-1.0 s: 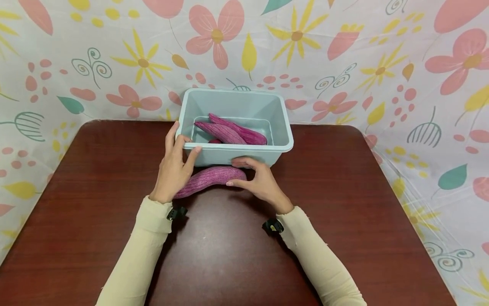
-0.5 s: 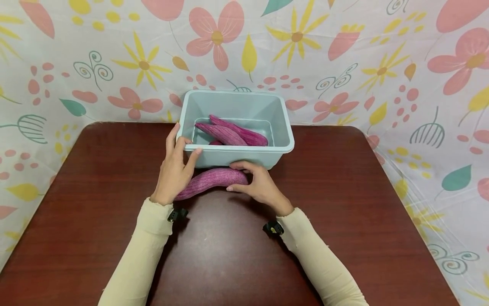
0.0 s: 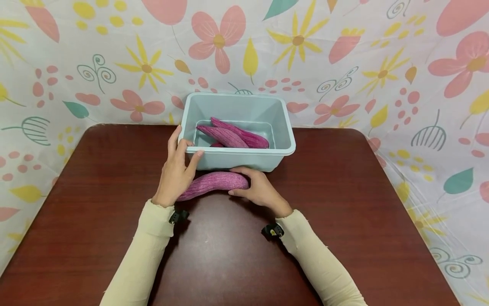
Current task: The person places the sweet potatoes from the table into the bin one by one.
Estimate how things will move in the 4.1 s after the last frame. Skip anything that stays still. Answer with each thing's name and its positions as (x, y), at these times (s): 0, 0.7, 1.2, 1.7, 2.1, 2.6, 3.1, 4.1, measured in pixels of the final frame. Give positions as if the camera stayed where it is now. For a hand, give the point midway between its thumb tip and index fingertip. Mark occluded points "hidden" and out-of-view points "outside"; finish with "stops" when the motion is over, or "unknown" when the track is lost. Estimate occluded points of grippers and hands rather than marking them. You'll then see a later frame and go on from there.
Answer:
curved purple sweet potato: (214, 181) (221, 180) (226, 178) (231, 173) (229, 163) (242, 141) (240, 128) (248, 146)
right hand: (238, 182) (247, 179) (254, 177) (261, 173) (262, 161) (274, 143) (270, 130) (271, 124)

